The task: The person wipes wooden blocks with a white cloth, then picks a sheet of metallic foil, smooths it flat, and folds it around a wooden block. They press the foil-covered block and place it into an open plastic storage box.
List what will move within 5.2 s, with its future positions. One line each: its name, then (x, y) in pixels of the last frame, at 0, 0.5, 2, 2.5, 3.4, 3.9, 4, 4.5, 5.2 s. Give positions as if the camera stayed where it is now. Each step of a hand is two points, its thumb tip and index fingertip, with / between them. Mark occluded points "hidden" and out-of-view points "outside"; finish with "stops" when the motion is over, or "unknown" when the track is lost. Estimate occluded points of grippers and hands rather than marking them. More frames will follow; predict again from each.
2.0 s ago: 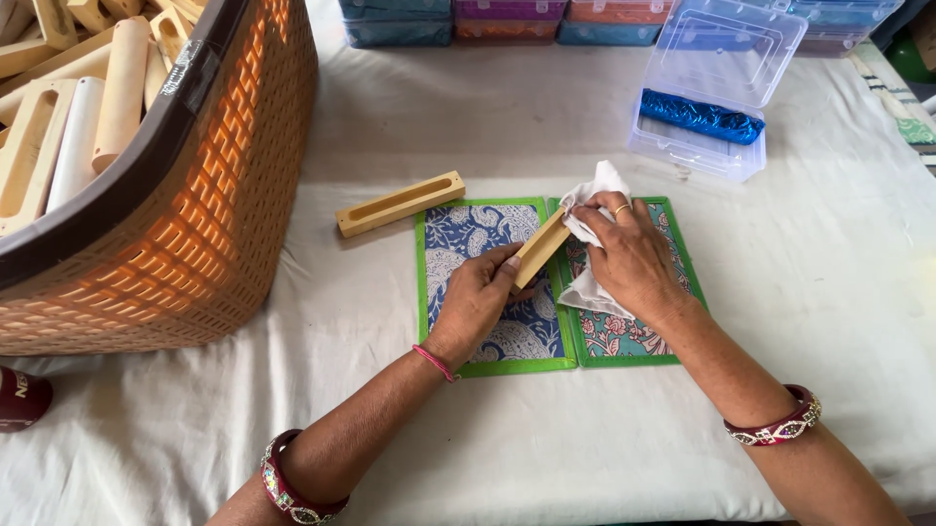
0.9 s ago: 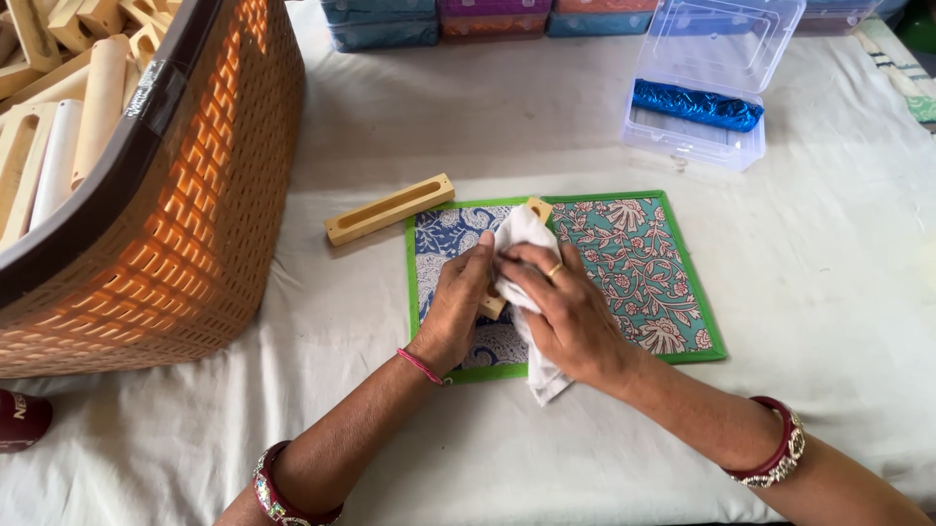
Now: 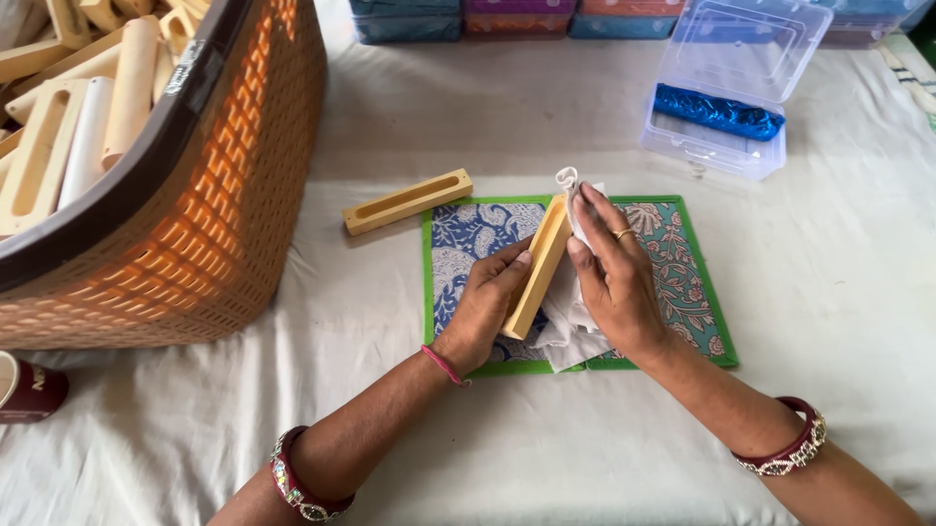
slotted wooden block: (538, 267) (509, 246) (519, 252) (535, 271) (535, 278) (513, 286) (509, 289) (503, 258) (513, 270)
white cloth: (570, 292) (520, 258) (536, 246) (583, 263) (586, 258) (560, 272) (552, 275) (533, 311) (556, 302)
left hand: (529, 254)/(544, 242) (495, 254)/(510, 241) (481, 224)/(523, 243) (532, 251)/(542, 237) (558, 291)/(533, 255) (515, 241)/(536, 262) (508, 232)/(536, 267) (496, 227)/(520, 255) (513, 243)/(515, 241)
right hand: (570, 243)/(575, 197) (515, 322)/(498, 282) (537, 305)/(512, 278) (580, 243)/(584, 192) (592, 249)/(565, 208) (569, 264)/(550, 230) (553, 286)/(530, 253) (559, 342)/(536, 330) (570, 276)/(545, 235)

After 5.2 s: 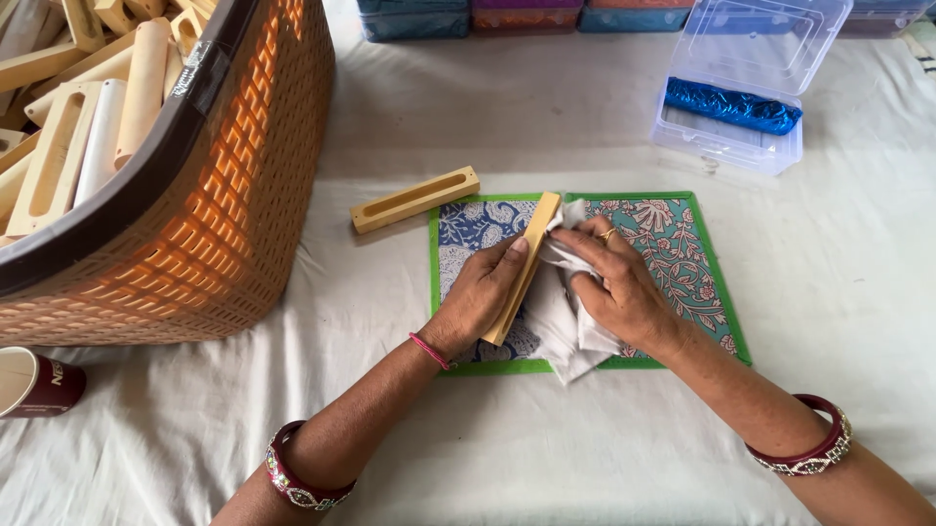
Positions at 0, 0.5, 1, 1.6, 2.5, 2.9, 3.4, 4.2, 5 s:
slotted wooden block: (522, 267) (523, 265) (514, 247) (513, 242) (516, 291) (513, 254) (511, 266) (556, 257) (550, 258)
slotted wooden block: (415, 199) (415, 199) (415, 199) (415, 199) (415, 199) (415, 199) (415, 199) (415, 199) (479, 158)
white cloth: (566, 300) (573, 298) (553, 359) (552, 373) (581, 303) (563, 332) (620, 377) (874, 302) (874, 302)
left hand: (522, 240)/(524, 238) (520, 239)/(524, 241) (504, 229)/(511, 219) (505, 226)/(505, 203) (533, 254)/(541, 255) (517, 235)/(524, 248) (522, 246)/(508, 220) (509, 292)/(488, 225) (481, 306)/(470, 238)
right hand: (580, 273)/(554, 232) (581, 270)/(561, 231) (551, 323)/(521, 267) (550, 319)/(540, 310) (588, 256)/(560, 217) (551, 297)/(541, 270) (594, 333)/(578, 321) (706, 231)/(698, 196) (503, 181)/(485, 144)

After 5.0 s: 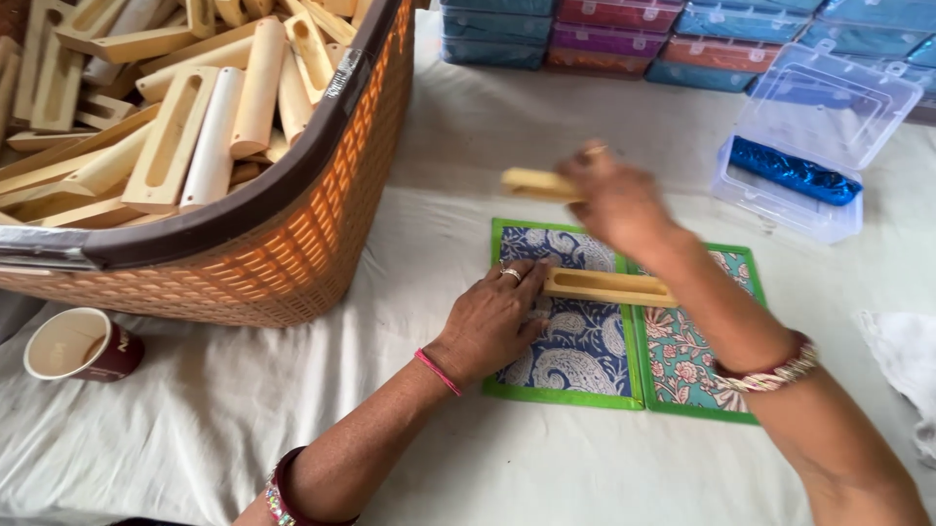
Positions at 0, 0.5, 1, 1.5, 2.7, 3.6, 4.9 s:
slotted wooden block: (608, 288) (608, 288) (608, 288) (608, 288) (608, 288) (655, 289) (649, 298)
slotted wooden block: (556, 186) (719, 273) (730, 280) (631, 276) (598, 278) (665, 273) (663, 280)
left hand: (544, 326)/(542, 259) (545, 323)/(544, 262) (546, 321)/(542, 261) (521, 295)/(533, 243) (527, 294)/(534, 245) (532, 305)/(540, 246) (533, 321)/(541, 258)
right hand: (576, 210)/(565, 173) (717, 299)/(723, 248) (732, 306)/(728, 267) (646, 305)/(632, 261) (612, 312)/(592, 265) (671, 304)/(660, 251) (725, 327)/(703, 255)

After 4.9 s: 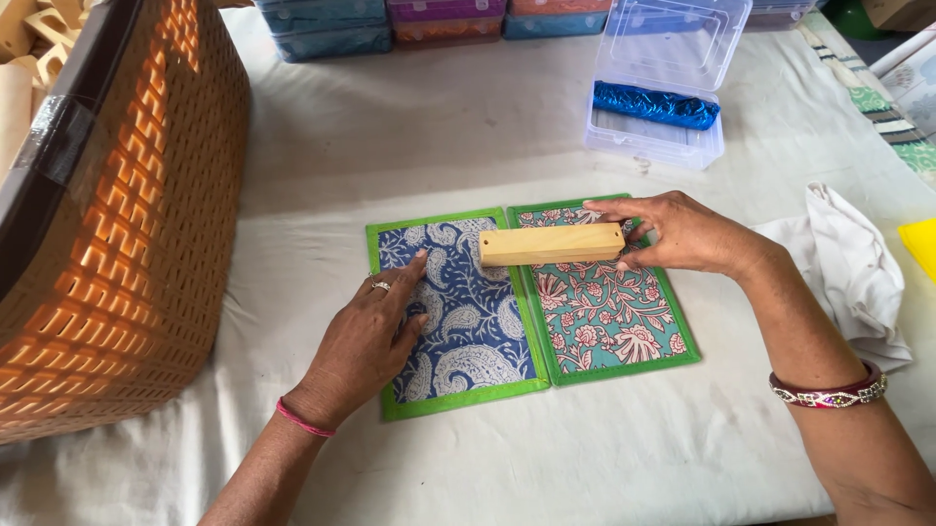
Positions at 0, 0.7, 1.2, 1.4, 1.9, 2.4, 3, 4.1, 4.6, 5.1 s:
slotted wooden block: (551, 257) (555, 255) (544, 245) (535, 239) (534, 239) (534, 238) (537, 239) hidden hidden hidden
slotted wooden block: (551, 240) (553, 239) (540, 230) (532, 224) (531, 225) (531, 223) (535, 225) hidden hidden hidden
left hand: (424, 319)/(416, 251) (425, 318)/(418, 251) (422, 316)/(417, 250) (420, 315)/(415, 250) (419, 314)/(416, 247) (419, 315)/(415, 251) (417, 317)/(414, 251) outside outside outside
right hand: (615, 274)/(582, 206) (584, 276)/(558, 208) (560, 262)/(541, 209) (552, 254)/(533, 207) (551, 255)/(534, 204) (551, 252)/(535, 205) (558, 246)/(547, 182) unknown

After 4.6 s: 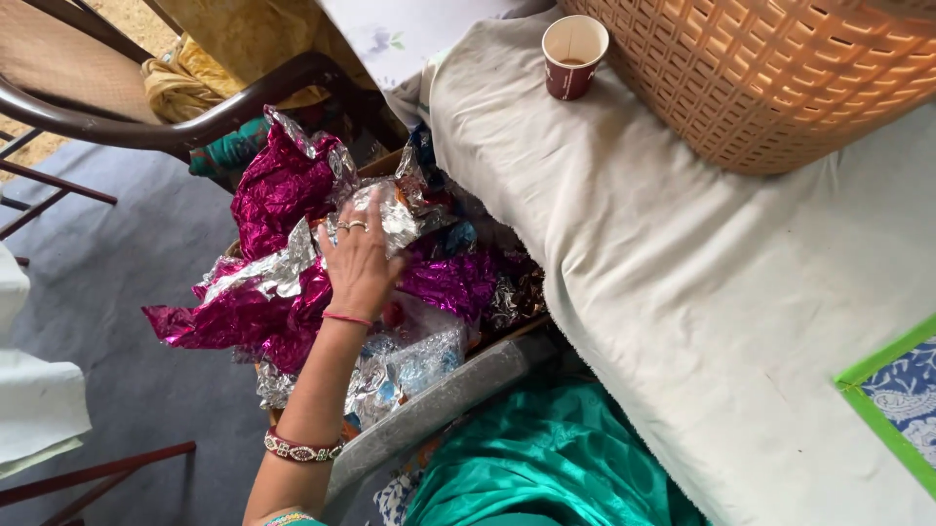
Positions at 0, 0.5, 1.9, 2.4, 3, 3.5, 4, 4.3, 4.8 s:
orange foil sheet: (380, 216) (344, 248) (929, 407) (441, 272) (477, 267) stops
red and silver foil sheet: hidden (407, 195) (407, 195) (407, 195) (410, 196) (651, 225) (926, 311) (900, 304) outside
left hand: (424, 250)/(378, 185) (341, 228)/(349, 227) (873, 272)/(876, 276) (393, 269)/(395, 265) (411, 204)/(398, 183) (576, 201)/(586, 186) (738, 265)/(738, 255) (642, 196)/(634, 190) (642, 162)/(642, 157)

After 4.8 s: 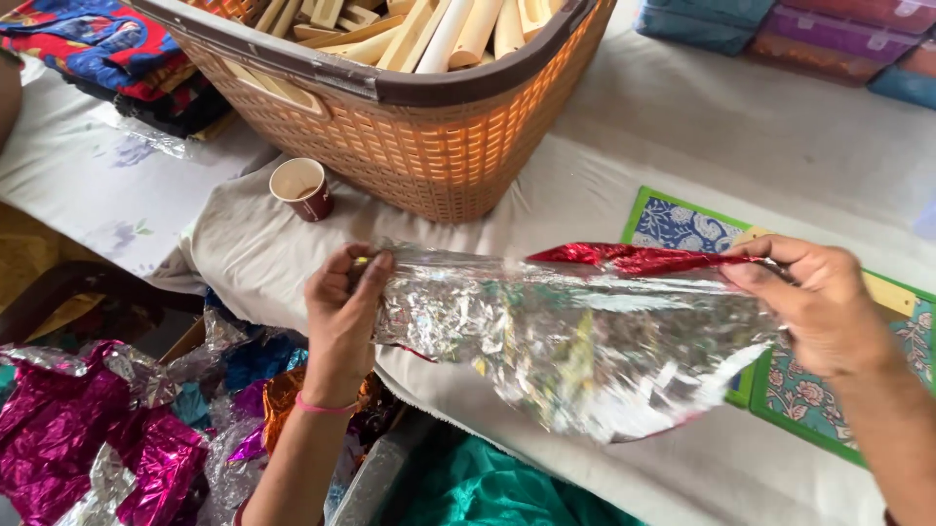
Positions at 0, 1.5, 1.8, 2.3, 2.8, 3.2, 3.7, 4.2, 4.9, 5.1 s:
red and silver foil sheet: (585, 336) (225, 433) (280, 441) (173, 496) stops
silver-green foil sheet: hidden hidden hidden hidden hidden hidden hidden (281, 419) (268, 335) (274, 335)
left hand: (382, 257)/(382, 252) (378, 432)/(373, 392) (360, 448)/(374, 406) (369, 374)/(355, 360) (270, 383)/(268, 363) (233, 434)/(243, 422) (437, 369)/(409, 338) (210, 413)/(235, 393) (335, 419)/(291, 346) (372, 399)/(344, 357)
right hand: (739, 268)/(730, 256) (482, 325)/(468, 313) (495, 322)/(481, 311) (498, 326)/(483, 316) (495, 329)/(483, 319) (491, 334)/(477, 322) (489, 331)/(477, 319) (464, 345)/(450, 333) (298, 332)/(304, 328) (302, 332)/(299, 329)

